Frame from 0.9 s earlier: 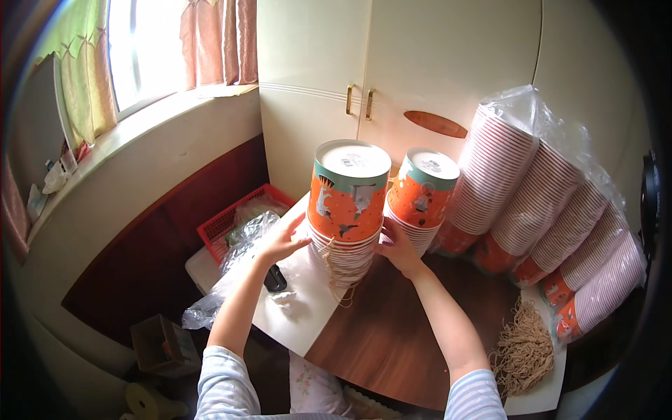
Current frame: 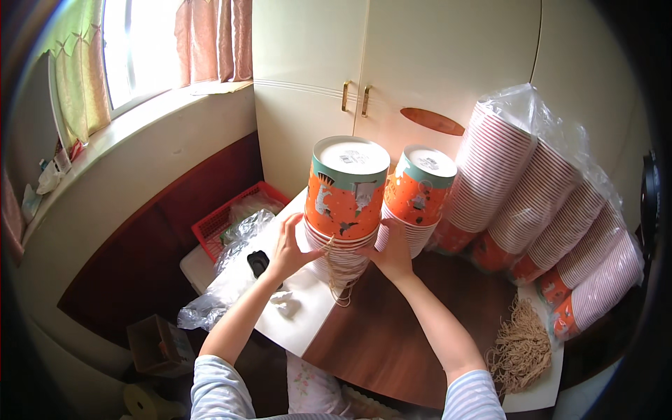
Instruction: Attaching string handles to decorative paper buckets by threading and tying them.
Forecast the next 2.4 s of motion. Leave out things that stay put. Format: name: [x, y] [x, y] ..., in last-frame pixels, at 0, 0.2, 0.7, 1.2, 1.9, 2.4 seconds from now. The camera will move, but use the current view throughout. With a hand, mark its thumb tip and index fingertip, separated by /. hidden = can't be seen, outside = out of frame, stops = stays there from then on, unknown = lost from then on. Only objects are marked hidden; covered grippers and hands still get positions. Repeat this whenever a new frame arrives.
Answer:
short nested stack of orange and teal paper buckets: [420, 187] [420, 187] [420, 187] [419, 188] [431, 172] [439, 152]
left hand: [324, 251]/[299, 214] [317, 248]/[308, 214] [315, 250]/[306, 216] [341, 332]/[343, 310] [365, 316]/[364, 310] [411, 188]/[413, 185]
right hand: [361, 248]/[381, 221] [366, 250]/[378, 228] [371, 253]/[378, 231] [426, 188]/[431, 174] [440, 153]/[443, 154] [461, 138]/[465, 137]

